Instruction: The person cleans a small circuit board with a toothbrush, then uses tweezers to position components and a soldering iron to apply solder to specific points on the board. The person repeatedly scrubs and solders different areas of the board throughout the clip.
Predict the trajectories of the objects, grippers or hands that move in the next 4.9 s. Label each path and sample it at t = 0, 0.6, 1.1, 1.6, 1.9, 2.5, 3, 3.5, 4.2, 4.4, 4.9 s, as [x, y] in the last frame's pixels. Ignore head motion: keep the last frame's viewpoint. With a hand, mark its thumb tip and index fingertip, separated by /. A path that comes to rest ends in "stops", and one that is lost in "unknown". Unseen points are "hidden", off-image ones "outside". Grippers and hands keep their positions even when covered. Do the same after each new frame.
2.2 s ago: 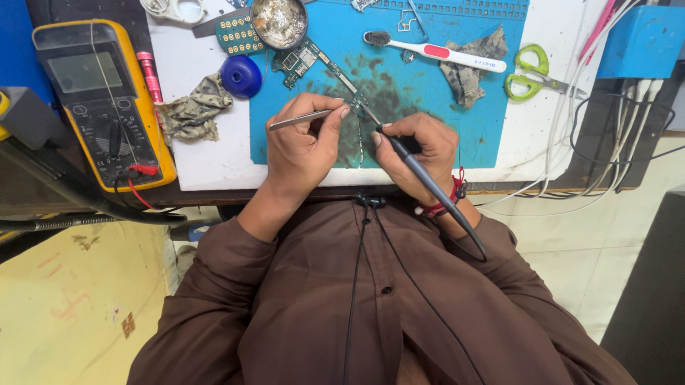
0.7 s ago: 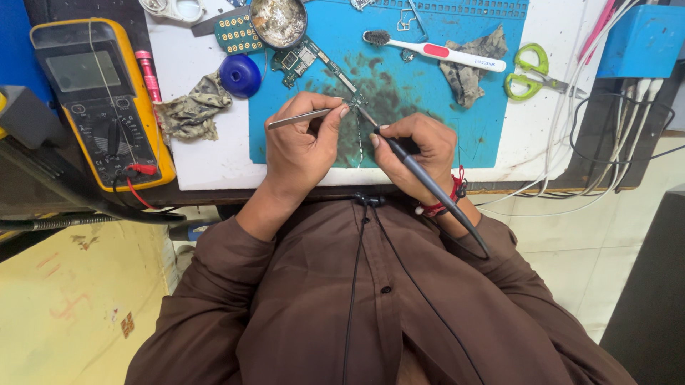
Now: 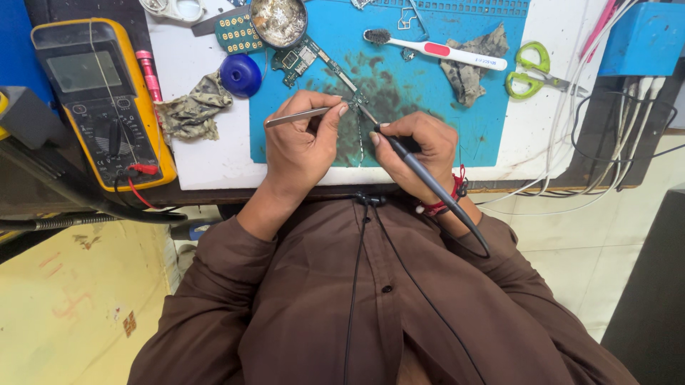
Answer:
metal tweezers: [307, 113] [308, 115] [309, 115] [309, 115] [309, 115] [309, 116] [310, 116] [309, 116] [209, 51] [220, 44] [233, 24]
left hand: [343, 103]/[337, 102] [345, 104]/[337, 103] [344, 104]/[338, 103] [344, 104]/[338, 103] [344, 104]/[336, 103] [345, 105]/[337, 104] [345, 105]/[337, 104] [345, 105]/[337, 104] [255, 30]/[244, 24] [263, 20]/[254, 19] [271, 2]/[267, 4]
right hand: [376, 136]/[387, 130] [378, 136]/[387, 130] [381, 135]/[391, 131] [380, 135]/[390, 131] [381, 134]/[391, 130] [379, 135]/[390, 129] [377, 137]/[388, 131] [389, 126]/[401, 119] [386, 128]/[398, 122] stops

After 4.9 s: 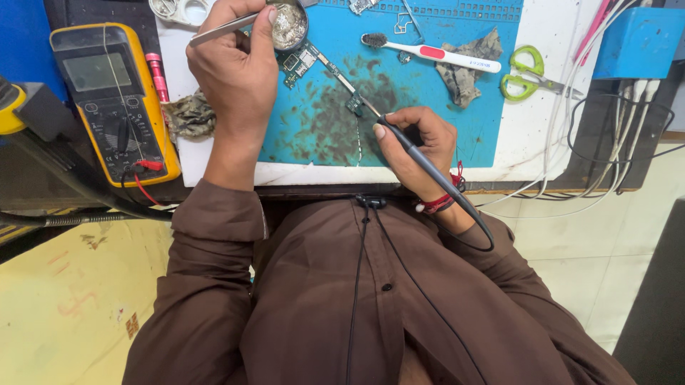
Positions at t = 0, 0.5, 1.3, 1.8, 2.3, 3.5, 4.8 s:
metal tweezers: [234, 25] [232, 22] [302, 115] [313, 115] stops
left hand: [270, 4]/[266, 5] [270, 1]/[268, 2] [337, 104]/[330, 101] [345, 105]/[338, 102] stops

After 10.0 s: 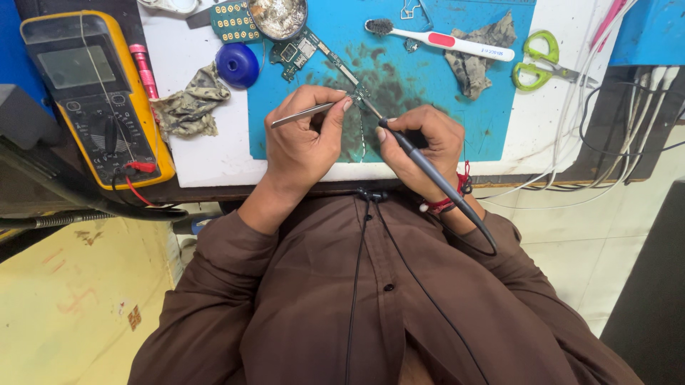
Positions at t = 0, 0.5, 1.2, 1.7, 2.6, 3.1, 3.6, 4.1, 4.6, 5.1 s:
metal tweezers: [311, 111] [311, 111] [311, 111] [312, 111] [311, 111] [312, 111] [311, 111] [310, 111] [277, 108] [259, 113]
soldering iron: [425, 165] [426, 164] [425, 164] [425, 164] [425, 166] [426, 165] [426, 165] [425, 164] [388, 138] [369, 127]
long green circuit board: [324, 50] [324, 50] [324, 50] [324, 50] [324, 50] [324, 50] [324, 50] [324, 50] [322, 53] [316, 86]
left hand: [347, 98]/[339, 98] [348, 98]/[338, 98] [347, 99]/[339, 97] [346, 100]/[338, 97] [346, 99]/[338, 96] [346, 99]/[338, 96] [346, 98]/[337, 96] [346, 99]/[336, 96] [318, 93]/[306, 83] [294, 95]/[283, 87]
right hand: [382, 131]/[395, 126] [384, 129]/[397, 124] [382, 131]/[395, 126] [383, 128]/[396, 123] [381, 133]/[394, 128] [384, 129]/[396, 126] [384, 129]/[396, 126] [382, 129]/[394, 125] [354, 109]/[363, 74] [361, 101]/[339, 84]

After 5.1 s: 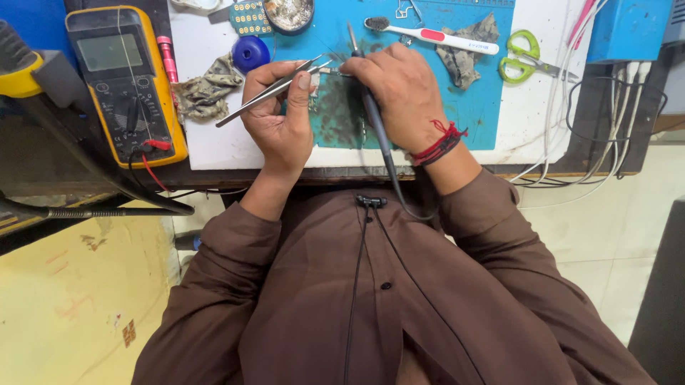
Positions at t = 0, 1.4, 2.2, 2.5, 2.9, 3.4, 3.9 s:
metal tweezers: [272, 92] [293, 113] [305, 83] stops
soldering iron: [372, 109] [379, 107] [422, 125] stops
long green circuit board: [324, 71] [333, 87] [338, 92] stops
left hand: [304, 77]/[294, 69] [328, 104]/[317, 94] [339, 71]/[329, 73] stops
right hand: [365, 85]/[345, 67] [360, 83]/[359, 48] [380, 100]/[392, 95] [377, 100]/[387, 94] stops

